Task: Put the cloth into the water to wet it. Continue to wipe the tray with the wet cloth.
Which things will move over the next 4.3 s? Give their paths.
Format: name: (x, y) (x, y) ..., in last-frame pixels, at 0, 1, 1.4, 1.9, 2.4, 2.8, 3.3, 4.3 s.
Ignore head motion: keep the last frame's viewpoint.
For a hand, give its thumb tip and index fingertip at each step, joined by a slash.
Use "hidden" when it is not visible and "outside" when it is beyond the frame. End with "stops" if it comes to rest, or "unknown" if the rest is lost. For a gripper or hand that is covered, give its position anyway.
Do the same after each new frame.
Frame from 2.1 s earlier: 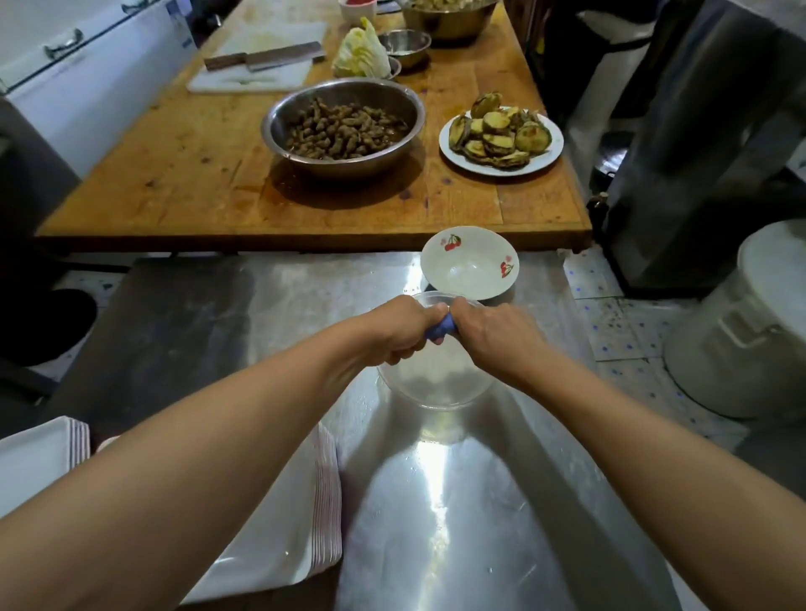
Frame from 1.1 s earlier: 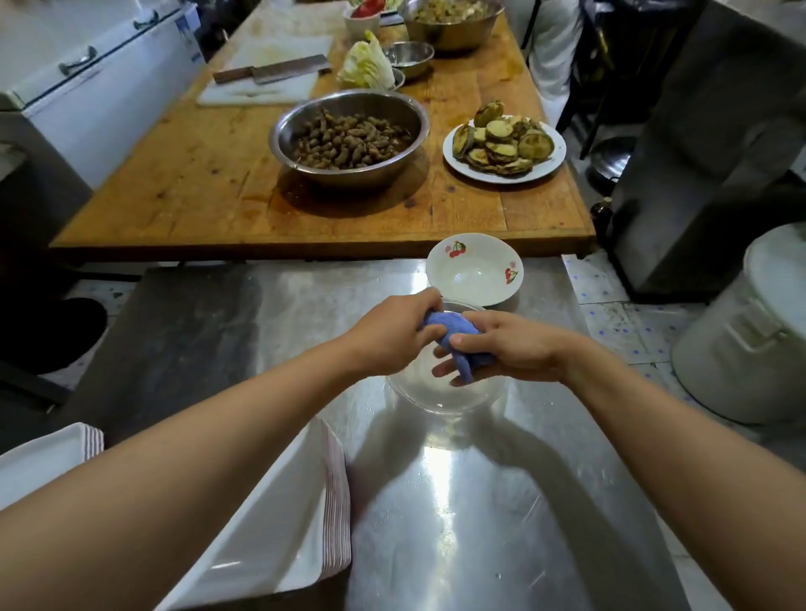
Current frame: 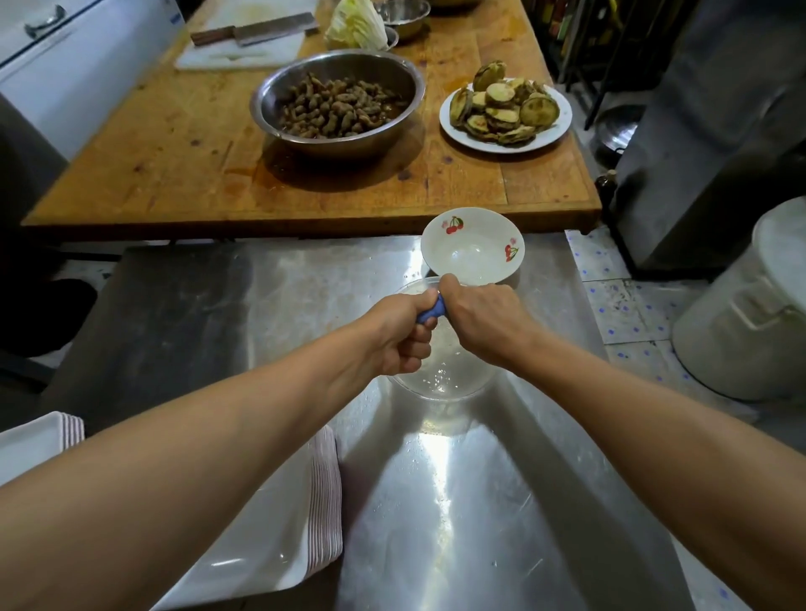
blue cloth: (433, 310) (449, 323) (440, 362) outside outside (249, 508) (69, 569) (107, 547)
left hand: (434, 289)/(424, 321) (430, 345)/(444, 316) (392, 365)/(406, 327) (50, 605)/(58, 603) outside (62, 562)/(72, 481) (72, 563)/(96, 484) (78, 572)/(91, 499)
right hand: (448, 299)/(445, 291) (467, 335)/(446, 285) (475, 353)/(462, 358) outside/(145, 552) outside (253, 528)/(264, 494) (64, 604)/(61, 568) (112, 597)/(104, 554)

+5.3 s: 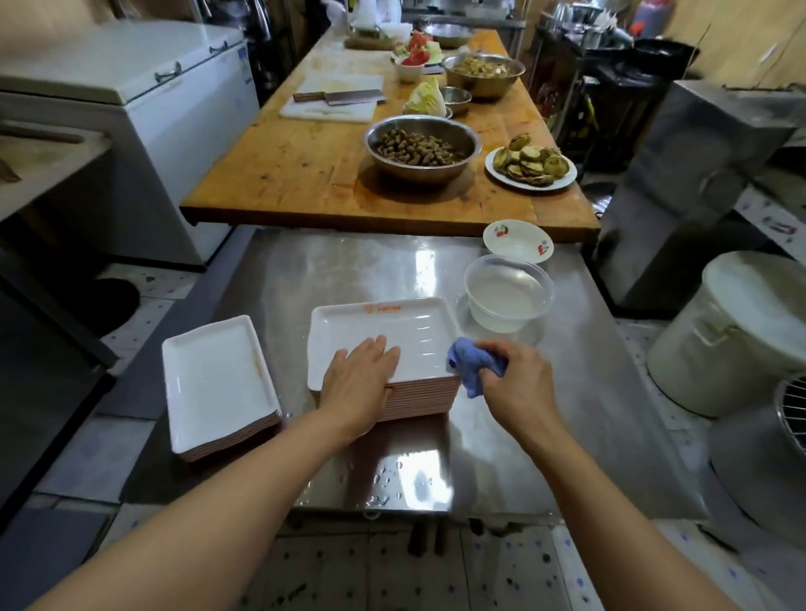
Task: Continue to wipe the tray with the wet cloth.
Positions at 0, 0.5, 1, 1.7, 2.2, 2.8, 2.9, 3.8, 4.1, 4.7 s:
blue cloth: (472, 363) (494, 348) (363, 178) (326, 172) (361, 289) (429, 262) (403, 239) (410, 224) (426, 260) (234, 269)
red and white rectangular tray: (383, 341) (382, 329) (303, 279) (257, 287) (291, 246) (323, 269) (321, 269) (312, 268) (321, 263) (267, 298)
left hand: (386, 381)/(393, 339) (376, 350)/(399, 331) (281, 269)/(275, 239) (216, 264)/(204, 227) (251, 237)/(234, 207) (295, 233)/(301, 176) (298, 231)/(297, 176) (240, 245)/(251, 206) (256, 244)/(259, 230) (187, 281)/(215, 277)
right hand: (489, 373)/(466, 366) (501, 357)/(496, 339) (362, 214)/(364, 172) (316, 193)/(323, 159) (330, 294)/(367, 243) (415, 292)/(402, 222) (382, 271)/(366, 196) (406, 252)/(400, 199) (410, 305)/(411, 245) (219, 300)/(219, 238)

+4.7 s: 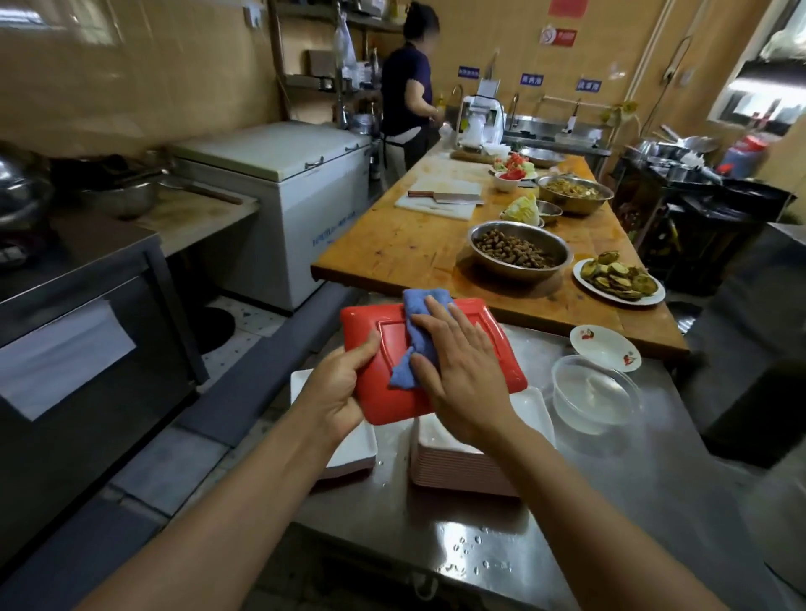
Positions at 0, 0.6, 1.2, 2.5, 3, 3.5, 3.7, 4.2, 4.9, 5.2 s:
blue cloth: (421, 333) (430, 366) (440, 392) (445, 383) (478, 396) (518, 437) (456, 432) (429, 392) (505, 438) (452, 412)
red and white rectangular tray: (431, 358) (327, 368) (325, 413) stops
left hand: (382, 334)/(399, 335) (277, 355)/(284, 347) (336, 442)/(341, 432) (420, 419)/(415, 390) (418, 427)/(424, 390) (416, 427)/(426, 390) (417, 422)/(426, 389) (411, 410)/(427, 393) (427, 418)/(425, 385) (422, 418)/(424, 384)
right hand: (411, 353)/(411, 309) (435, 358)/(431, 350) (441, 391)/(443, 377) (446, 390)/(446, 372) (485, 399)/(479, 392) (512, 458)/(509, 453) (462, 454)/(446, 437) (429, 407)/(432, 383) (504, 436)/(503, 443) (449, 434)/(450, 407)

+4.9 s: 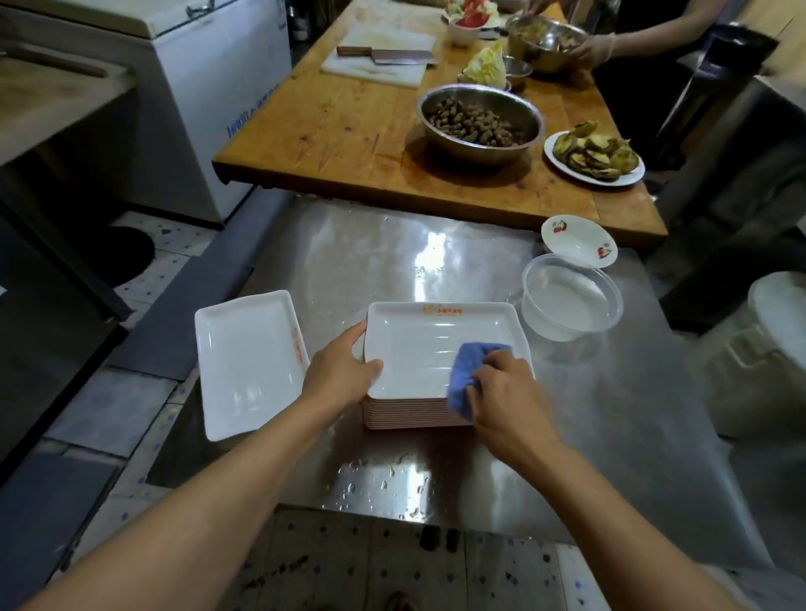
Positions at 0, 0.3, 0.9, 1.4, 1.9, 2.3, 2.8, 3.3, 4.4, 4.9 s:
blue cloth: (472, 374) (407, 347) (482, 367) (399, 383) (517, 384) (567, 401) (589, 398) (506, 262) (398, 319) (488, 322)
red and white rectangular tray: (445, 350) (445, 350) (445, 350) (445, 350) (445, 350) (445, 350) (456, 345) (382, 342) (297, 265) (360, 287)
left hand: (376, 359)/(371, 316) (369, 359)/(369, 315) (368, 361)/(373, 318) (368, 353)/(369, 316) (371, 354)/(361, 321) (457, 395)/(465, 343) (461, 364)/(473, 354) (374, 320)/(380, 283) (235, 235)/(235, 196) (302, 217)/(189, 62)
right hand: (471, 374)/(469, 377) (404, 375)/(404, 341) (498, 381)/(486, 367) (418, 405)/(398, 373) (539, 396)/(524, 381) (592, 414)/(577, 412) (600, 394)/(587, 385) (514, 285)/(515, 234) (382, 325)/(407, 314) (469, 331)/(502, 277)

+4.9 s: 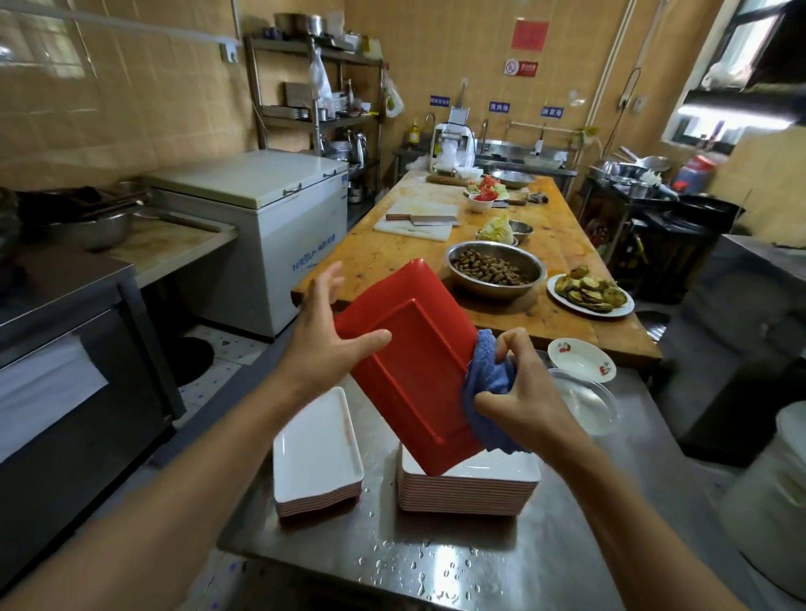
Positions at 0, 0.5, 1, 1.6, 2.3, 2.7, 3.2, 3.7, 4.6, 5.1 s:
blue cloth: (489, 391) (448, 324) (488, 353) (448, 396) (400, 375) (399, 380) (393, 398) (423, 414) (450, 421) (523, 421)
red and white rectangular tray: (417, 365) (439, 376) (410, 369) (428, 370) (344, 388) (316, 408) (285, 393) (312, 434) stops
left hand: (391, 328)/(348, 261) (420, 351)/(421, 309) (369, 352)/(370, 324) (375, 345)/(381, 340) (293, 365)/(303, 362) (244, 393)/(258, 382) (270, 394)/(275, 381) (323, 469)/(335, 456) (362, 465)/(349, 444) (405, 447)/(407, 420)
right hand: (478, 398)/(495, 363) (441, 328)/(443, 290) (481, 355)/(483, 328) (441, 420)/(442, 371) (392, 376)/(399, 345) (403, 371)/(405, 370) (397, 383)/(392, 378) (423, 401)/(421, 398) (452, 410)/(449, 406) (523, 422)/(523, 418)

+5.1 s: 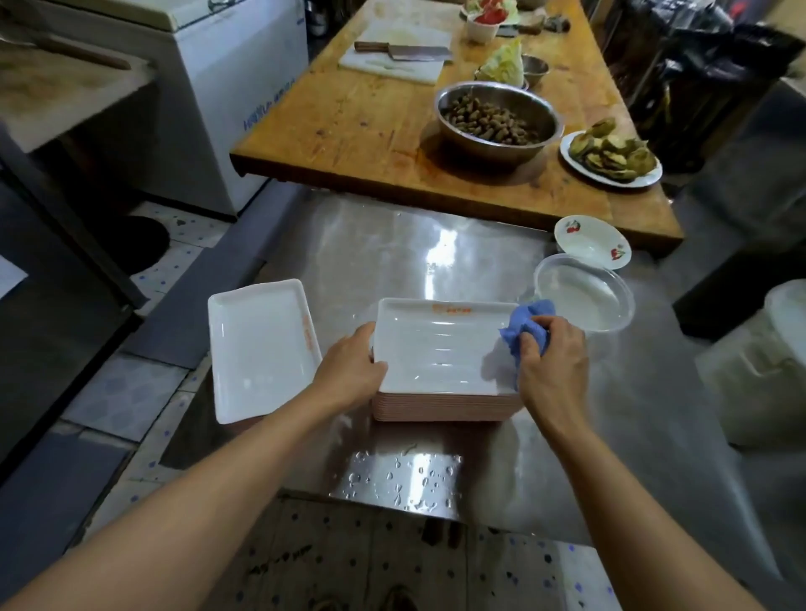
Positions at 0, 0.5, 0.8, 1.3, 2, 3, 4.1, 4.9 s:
blue cloth: (528, 328) (502, 333) (460, 317) (396, 339) (464, 374) (417, 371) (581, 398) (556, 297)
red and white rectangular tray: (448, 346) (448, 346) (448, 346) (448, 346) (448, 346) (448, 346) (448, 346) (428, 321)
left hand: (378, 359)/(381, 325) (375, 364)/(381, 321) (379, 366)/(387, 318) (381, 364)/(392, 325) (386, 361)/(389, 316) (379, 356)/(383, 312) (453, 383)/(470, 355) (418, 309)/(426, 280)
right hand: (528, 329)/(528, 324) (506, 358)/(501, 344) (465, 339)/(455, 316) (402, 342)/(385, 331) (480, 389)/(465, 385) (434, 384)/(414, 368) (601, 412)/(588, 414) (578, 292)/(548, 268)

